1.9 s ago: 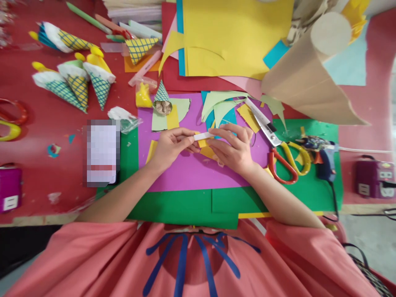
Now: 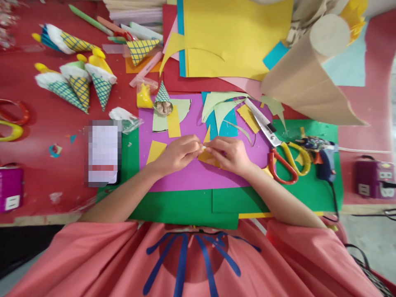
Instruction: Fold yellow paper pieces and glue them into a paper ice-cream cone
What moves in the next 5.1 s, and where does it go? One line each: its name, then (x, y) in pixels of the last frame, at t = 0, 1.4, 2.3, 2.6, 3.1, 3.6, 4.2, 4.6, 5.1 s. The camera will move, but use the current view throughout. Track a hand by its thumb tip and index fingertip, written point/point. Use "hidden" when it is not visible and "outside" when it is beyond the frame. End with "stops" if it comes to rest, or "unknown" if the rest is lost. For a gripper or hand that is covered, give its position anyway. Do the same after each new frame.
white marker pen: (204, 147) (205, 144) (202, 142) (203, 142) (204, 143) (205, 145) (213, 130) (211, 126) (209, 126)
bunch of small yellow paper pieces: (202, 148) (199, 143) (200, 141) (199, 141) (200, 143) (200, 143) (191, 126) (195, 127) (204, 143)
left hand: (202, 151)/(197, 156) (199, 150)/(200, 150) (199, 142)/(198, 139) (202, 143)/(202, 139) (203, 146)/(202, 141) (203, 147)/(201, 144) (190, 128)/(187, 121) (193, 131)/(190, 121) (204, 153)/(205, 137)
right hand: (207, 149)/(204, 149) (209, 146)/(202, 143) (209, 145)/(205, 141) (209, 146)/(207, 141) (209, 147)/(206, 142) (208, 148)/(205, 142) (222, 135)/(217, 132) (218, 136)/(214, 124) (215, 141)/(212, 139)

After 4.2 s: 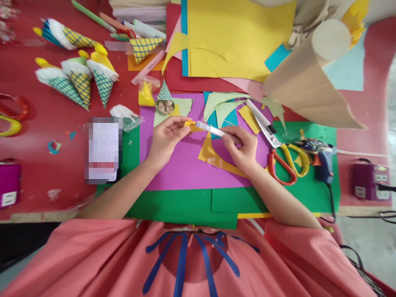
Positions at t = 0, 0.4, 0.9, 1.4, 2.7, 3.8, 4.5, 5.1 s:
bunch of small yellow paper pieces: (192, 125) (197, 127) (206, 142) (204, 146) (204, 144) (205, 143) (207, 145) (207, 147)
left hand: (192, 127)/(189, 121) (194, 131)/(192, 120) (206, 153)/(206, 137) (208, 152)/(209, 146) (205, 152)/(208, 138) (207, 152)/(207, 136) (206, 151)/(209, 139) (203, 150)/(203, 148)
right hand: (223, 135)/(219, 132) (219, 136)/(215, 123) (216, 141)/(213, 138) (213, 148)/(213, 150) (211, 145)/(211, 143) (215, 142)/(211, 141) (216, 140)/(212, 138) (207, 154)/(208, 148)

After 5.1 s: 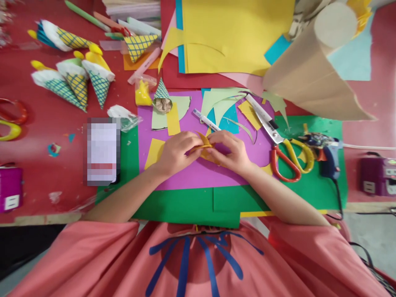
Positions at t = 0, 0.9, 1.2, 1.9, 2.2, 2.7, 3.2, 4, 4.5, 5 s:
bunch of small yellow paper pieces: (206, 144) (207, 152) (207, 152) (206, 149) (205, 148) (205, 142) (206, 149) (207, 148) (203, 155) (207, 142)
left hand: (203, 148)/(202, 146) (203, 148)/(204, 146) (206, 152)/(205, 146) (206, 153)/(204, 149) (205, 151)/(204, 146) (197, 143)/(199, 143) (202, 149)/(205, 144) (202, 148)/(201, 150) (202, 149)/(200, 154) (199, 144)/(200, 137)
right hand: (207, 152)/(207, 145) (211, 146)/(206, 146) (209, 149)/(210, 150) (207, 148)/(209, 152) (207, 148)/(208, 147) (210, 145)/(211, 142) (208, 150)/(206, 149) (207, 150)/(205, 149) (206, 152)/(207, 158) (215, 143)/(212, 140)

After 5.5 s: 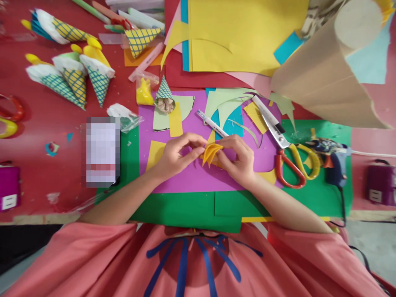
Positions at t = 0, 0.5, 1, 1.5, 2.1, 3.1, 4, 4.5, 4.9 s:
bunch of small yellow paper pieces: (211, 153) (208, 153) (200, 155) (200, 160) (199, 159) (201, 160) (203, 158) (201, 161) (202, 161)
left hand: (202, 150)/(205, 142) (209, 155)/(203, 149) (203, 168)/(205, 158) (201, 162)/(201, 159) (203, 157)/(197, 161) (203, 156)/(195, 162) (202, 152)/(195, 159) (198, 158)/(196, 161) (202, 153)/(196, 160)
right hand: (218, 149)/(218, 151) (214, 155)/(212, 152) (212, 166)/(205, 164) (208, 163)/(204, 162) (203, 159)/(205, 162) (204, 159)/(208, 164) (204, 159)/(209, 163) (205, 166)/(202, 162) (202, 162)/(206, 165)

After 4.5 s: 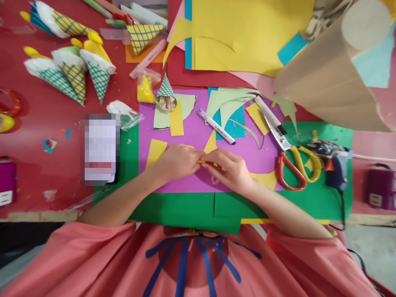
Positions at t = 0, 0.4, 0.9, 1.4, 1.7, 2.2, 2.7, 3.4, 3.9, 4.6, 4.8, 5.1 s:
bunch of small yellow paper pieces: (202, 161) (203, 161) (211, 140) (207, 142) (201, 143) (199, 116) stops
green checkered paper cone stuffed with brown paper: (166, 96) (166, 96) (166, 96) (166, 96) (166, 96) (172, 100) (210, 150) (205, 158) (207, 162) (200, 146) (198, 149) (198, 149)
left hand: (198, 158)/(196, 161) (203, 153)/(196, 160) (207, 153)/(204, 123) (202, 145)/(205, 129) (174, 117)/(180, 106) (173, 115)/(174, 96) (211, 158)/(210, 138) (206, 159)/(201, 151) (205, 162)/(203, 157) (201, 155)/(202, 139) (204, 156)/(199, 140) (203, 156)/(198, 140)
right hand: (206, 166)/(203, 162) (203, 162)/(207, 166) (220, 142)/(221, 141) (224, 144)/(215, 137) (213, 159)/(208, 158) (210, 155)/(201, 139) (211, 161)/(207, 135) (202, 163)/(208, 151) (204, 159)/(212, 156) (215, 163)/(204, 157) (212, 165)/(204, 161) (213, 166)/(203, 162)

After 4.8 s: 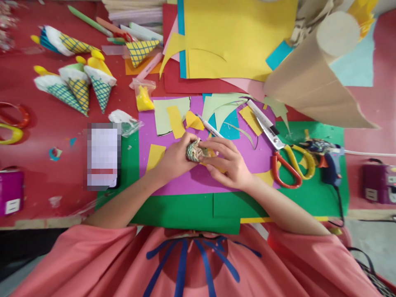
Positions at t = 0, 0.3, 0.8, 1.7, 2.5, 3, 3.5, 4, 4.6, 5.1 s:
left hand: (201, 158)/(195, 144) (200, 158)/(195, 144) (198, 158)/(196, 147) (201, 160)/(198, 150) (194, 157)/(199, 148) (196, 154)/(195, 141) (195, 153)/(197, 146) (199, 156)/(199, 150) (200, 155)/(199, 139) (205, 160)/(201, 145)
right hand: (208, 166)/(200, 163) (209, 167)/(199, 164) (211, 170)/(196, 164) (209, 165)/(200, 161) (205, 166)/(196, 163) (206, 164)/(194, 154) (204, 171)/(191, 160) (203, 170)/(193, 165) (211, 164)/(198, 157) (209, 166)/(196, 157)

